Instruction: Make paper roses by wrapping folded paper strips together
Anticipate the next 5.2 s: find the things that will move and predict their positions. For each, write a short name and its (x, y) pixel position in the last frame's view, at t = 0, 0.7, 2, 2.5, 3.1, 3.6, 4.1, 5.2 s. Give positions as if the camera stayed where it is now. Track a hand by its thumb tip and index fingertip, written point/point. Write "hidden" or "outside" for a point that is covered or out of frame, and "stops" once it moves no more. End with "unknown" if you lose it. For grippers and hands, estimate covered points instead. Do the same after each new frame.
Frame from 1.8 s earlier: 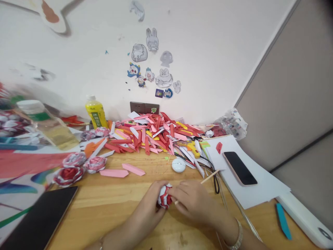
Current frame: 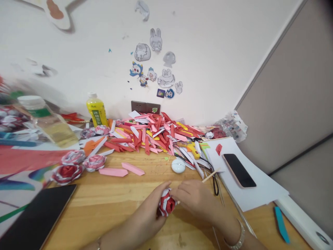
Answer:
red and white paper rose: (167, 203) (166, 202) (160, 194) (161, 198) stops
wooden skewer: (200, 183) (202, 186) (201, 191) (201, 192) (201, 192) (201, 194) (201, 194) (204, 191)
left hand: (164, 212)/(171, 185) (168, 210)/(169, 184) (165, 201)/(162, 180) (159, 201)/(164, 184) (160, 203)/(164, 185) (159, 204)/(164, 186) (159, 204)/(164, 186) (161, 204)/(170, 190)

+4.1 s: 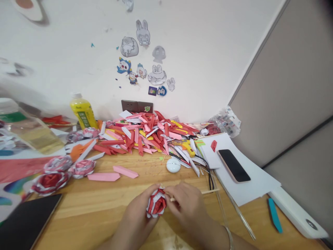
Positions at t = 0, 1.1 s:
left hand: (154, 207)/(158, 188) (155, 207)/(165, 191)

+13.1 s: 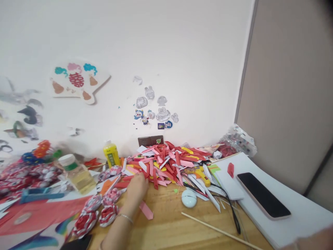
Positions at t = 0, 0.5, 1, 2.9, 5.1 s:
left hand: (149, 182)/(147, 177) (153, 170)/(150, 167) (152, 165)/(150, 162) unknown

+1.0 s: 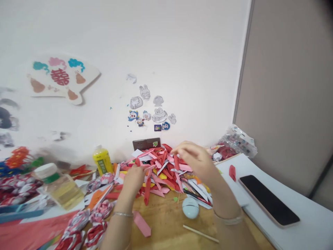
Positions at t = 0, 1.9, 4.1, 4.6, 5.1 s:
right hand: (178, 152)/(171, 156) (192, 179)/(194, 177) (161, 225)/(156, 214) (161, 225)/(152, 209) (163, 194)/(159, 193)

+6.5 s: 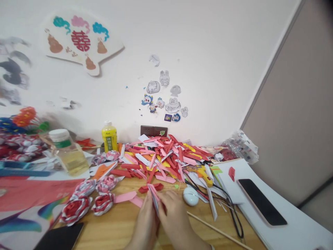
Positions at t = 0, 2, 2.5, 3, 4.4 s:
bundle of pink and white folded paper strips: (155, 199) (162, 205) (165, 209) (163, 206) (170, 206)
white folded paper strip: hidden (185, 177) (165, 205) hidden hidden
left hand: (153, 190)/(159, 191) (164, 191)/(167, 200) (163, 202)/(165, 193) (166, 192)/(171, 197) (176, 203)/(173, 220)
right hand: (162, 201)/(153, 195) (190, 185)/(190, 188) (169, 199)/(168, 207) (166, 204)/(165, 199) (173, 196)/(170, 200)

